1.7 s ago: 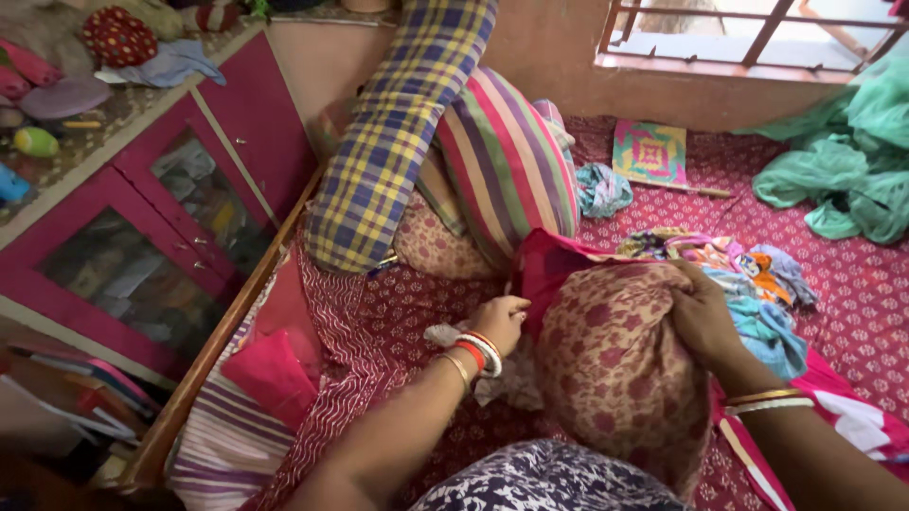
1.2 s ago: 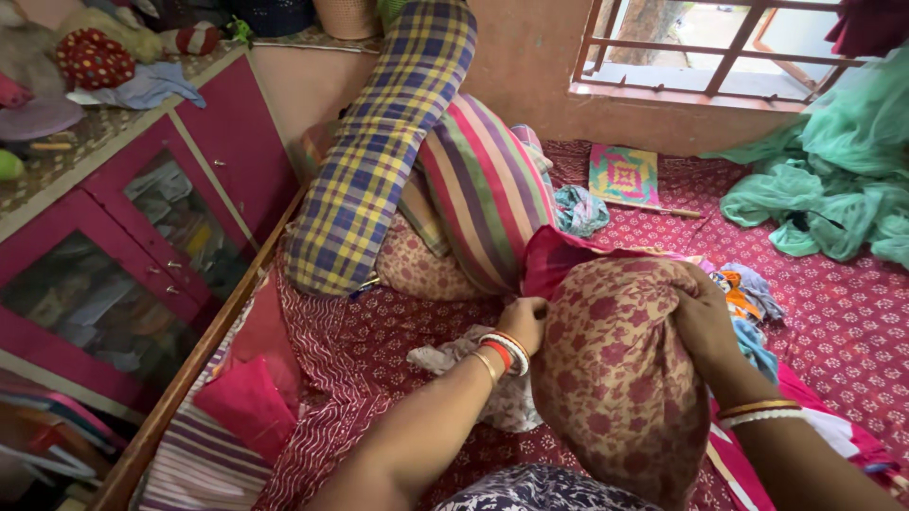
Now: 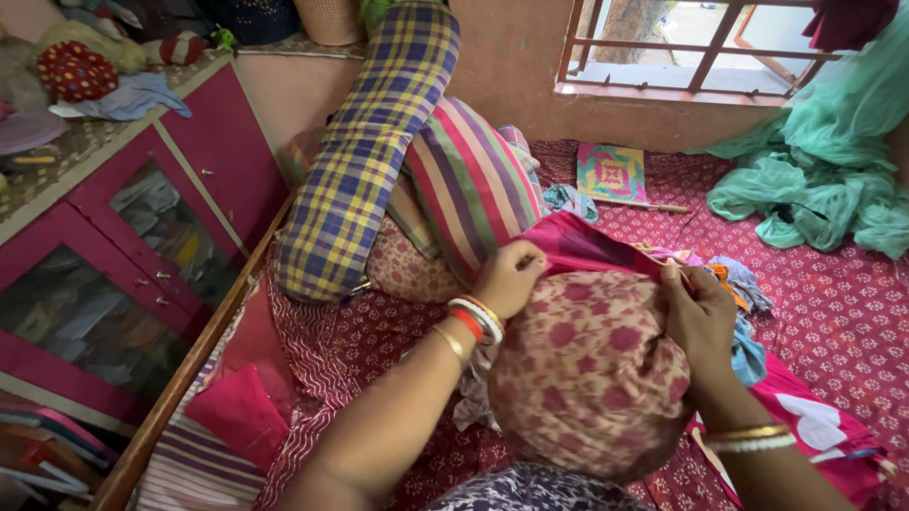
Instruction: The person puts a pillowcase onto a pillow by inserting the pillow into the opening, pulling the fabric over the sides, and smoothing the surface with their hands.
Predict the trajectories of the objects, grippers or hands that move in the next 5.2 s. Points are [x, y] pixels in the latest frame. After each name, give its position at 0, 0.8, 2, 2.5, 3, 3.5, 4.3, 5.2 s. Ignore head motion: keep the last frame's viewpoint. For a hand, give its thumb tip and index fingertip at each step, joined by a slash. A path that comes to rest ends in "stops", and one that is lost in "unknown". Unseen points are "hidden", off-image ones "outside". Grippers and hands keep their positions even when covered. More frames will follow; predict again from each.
beige floral pillow: [589, 369] [591, 406] [630, 333] [581, 416] [555, 424] [539, 431] [551, 414] [550, 413]
pink pillowcase with hearts: [582, 244] [577, 285] hidden [579, 335] [575, 343] [563, 345] [531, 330] [528, 314]
left hand: [546, 259]/[542, 258] [561, 327]/[561, 327] [525, 276]/[552, 288] [505, 340]/[505, 330] [492, 338]/[490, 337] [497, 346]/[499, 353] [474, 335]/[474, 335] [492, 314]/[488, 327]
right hand: [669, 267]/[660, 281] [588, 365]/[613, 321] [709, 275]/[695, 272] [647, 426]/[633, 425] [589, 392]/[585, 379] [571, 391]/[569, 389] [598, 339]/[599, 340] [580, 330]/[595, 340]

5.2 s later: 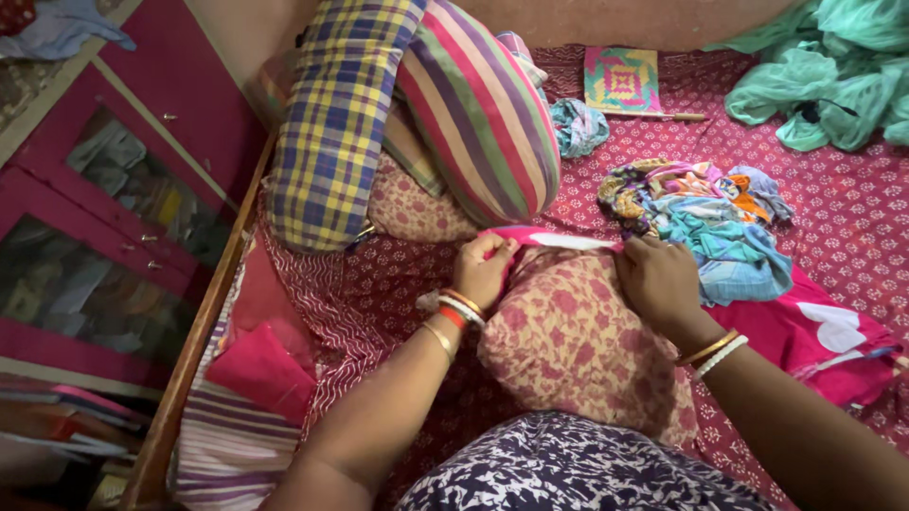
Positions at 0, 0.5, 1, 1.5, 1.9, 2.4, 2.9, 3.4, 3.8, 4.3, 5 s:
beige floral pillow: [582, 341] [561, 352] [545, 354] [577, 237] [584, 261] [587, 210] [621, 56] outside [631, 24] [658, 75] [469, 295]
pink pillowcase with hearts: [554, 238] [562, 274] [545, 277] [575, 320] [522, 319] [530, 281] [609, 196] [627, 120] [595, 184] [677, 185] [606, 344]
left hand: [513, 241]/[510, 256] [495, 292]/[493, 294] [462, 295]/[461, 302] [444, 215]/[456, 217] [482, 198]/[485, 210] [469, 174]/[467, 184] [445, 60]/[448, 48] outside [449, 2]/outside [492, 144]/[482, 110] [488, 354]/[489, 344]
right hand: [614, 252]/[629, 262] [613, 317]/[624, 302] [626, 368]/[607, 367] [678, 214]/[653, 204] [638, 251]/[617, 239] [693, 213]/[686, 218] outside/[828, 38] outside [896, 7]/[885, 27] outside [594, 238]/[590, 230]

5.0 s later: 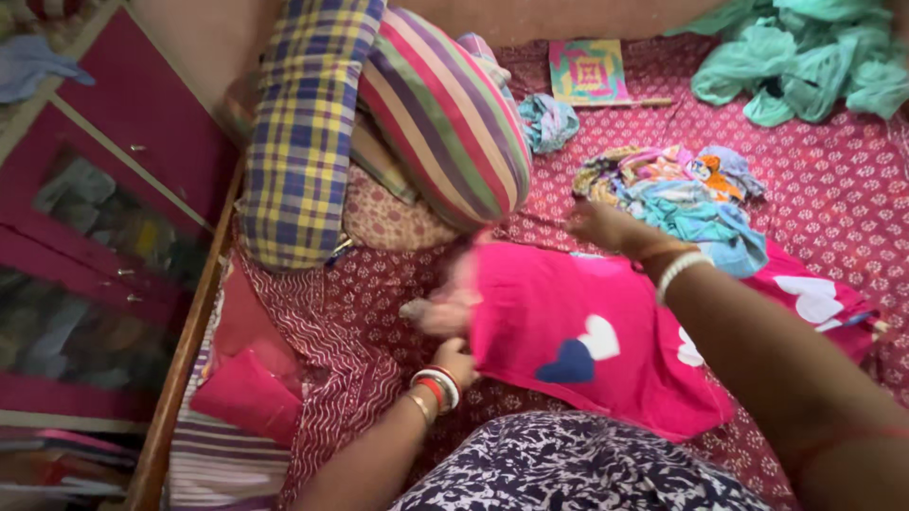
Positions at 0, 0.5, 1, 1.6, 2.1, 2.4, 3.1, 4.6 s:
beige floral pillow: [454, 298] [444, 295] [507, 244] [581, 267] [592, 252] [601, 267] [595, 264] [598, 272]
pink pillowcase with hearts: [589, 334] [579, 326] [636, 299] [676, 282] [690, 271] [701, 284] [641, 190] [605, 351]
left hand: [477, 354]/[478, 345] [474, 345]/[473, 352] [581, 252]/[581, 264] [665, 193]/[662, 206] [626, 229]/[622, 184] [647, 233]/[637, 146] [565, 137]/[547, 144] [504, 194]/[507, 208]
right hand: [568, 233]/[564, 225] [662, 383]/[666, 379] [602, 346]/[637, 296] [666, 210]/[673, 218] [696, 159]/[673, 169] [661, 181]/[665, 201] [671, 282]/[690, 274] [670, 341]/[661, 346]

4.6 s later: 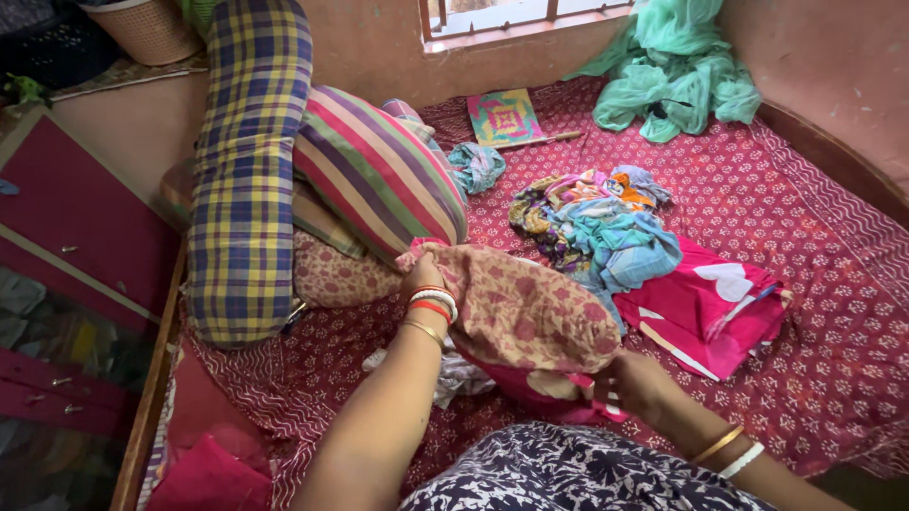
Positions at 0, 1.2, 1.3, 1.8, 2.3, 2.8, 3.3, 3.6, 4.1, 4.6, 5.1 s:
beige floral pillow: [525, 309] [554, 288] [552, 292] [563, 280] [590, 185] outside outside hidden hidden hidden hidden
pink pillowcase with hearts: [547, 383] [590, 359] [588, 362] [601, 347] [586, 285] [596, 102] [578, 103] [598, 119] [593, 116] [662, 164] [540, 326]
left hand: [429, 252]/[436, 264] [451, 251]/[470, 259] [454, 260]/[470, 271] [474, 290]/[478, 308] [436, 188]/[436, 191] outside outside outside outside [515, 177]/[488, 217] [388, 400]/[388, 419]
right hand: [599, 362]/[594, 368] [636, 307]/[658, 279] [636, 298]/[653, 280] [683, 256]/[672, 270] [737, 172]/[725, 186] outside outside outside outside outside [546, 195]/[543, 184]

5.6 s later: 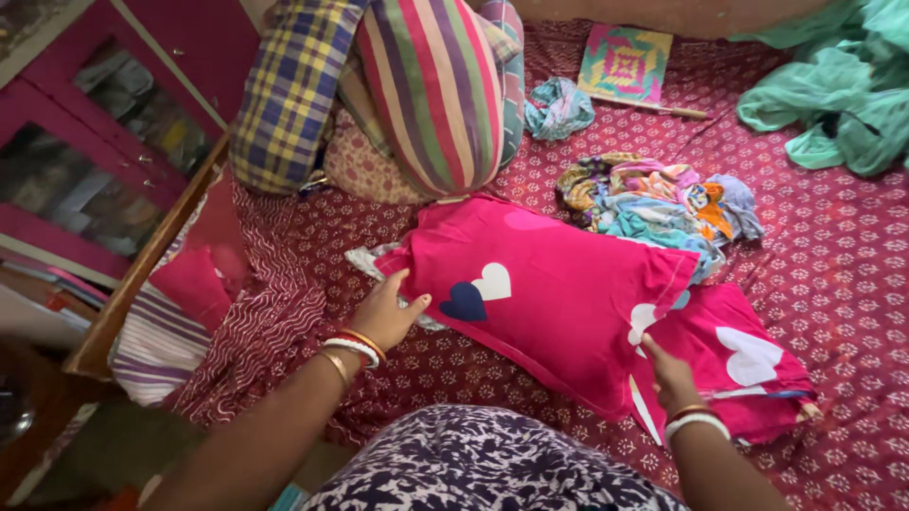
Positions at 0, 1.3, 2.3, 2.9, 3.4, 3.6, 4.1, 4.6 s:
pink pillowcase with hearts: [540, 295] [470, 166] [494, 335] [470, 318] [487, 319] [481, 318] [487, 324] [377, 209]
left hand: [426, 297]/[402, 270] [368, 269]/[362, 250] [382, 290]/[376, 294] [360, 241]/[380, 250] [382, 245]/[386, 252] [380, 270]/[372, 282] [407, 296]/[403, 301] [389, 138]/[399, 135]
right hand: [641, 334]/[647, 356] [445, 116]/[463, 89] [591, 428]/[613, 416] [567, 385]/[579, 383] [538, 372]/[551, 365] [519, 361]/[540, 349] [510, 356]/[532, 339] [523, 341]/[549, 327]

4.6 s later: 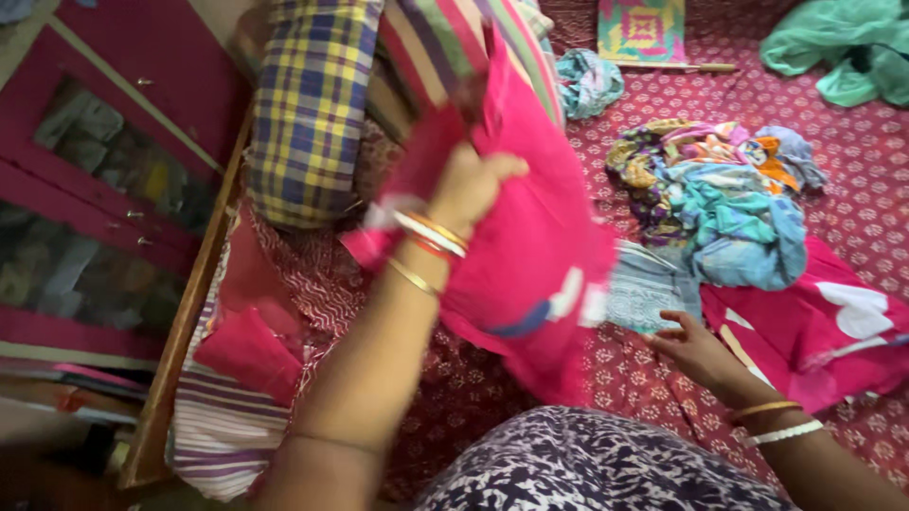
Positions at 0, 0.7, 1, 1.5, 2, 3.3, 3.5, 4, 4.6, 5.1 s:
beige floral pillow: hidden [636, 264] [673, 331] [702, 347] [696, 344] [697, 339] [691, 354] [660, 369] [659, 370] [652, 359]
pink pillowcase with hearts: [511, 241] [531, 293] [560, 311] [587, 318] [587, 306] [601, 298] [586, 304] [574, 314] [575, 307] [584, 316]
left hand: [522, 163]/[525, 157] [627, 313]/[614, 306] [660, 342]/[651, 311] [660, 357]/[668, 335] [690, 334]/[711, 321] [693, 305]/[687, 278] [684, 320]/[672, 293] [676, 428]/[681, 391] [657, 391]/[651, 370] [657, 426]/[655, 388]
right hand: [648, 339]/[660, 317] [710, 347]/[700, 346] [749, 376]/[740, 374] [732, 377]/[727, 379] [675, 343]/[684, 340] [700, 351]/[713, 339] [679, 386]/[695, 384] [665, 399]/[668, 408] [662, 412]/[666, 412] [663, 405]/[648, 396]

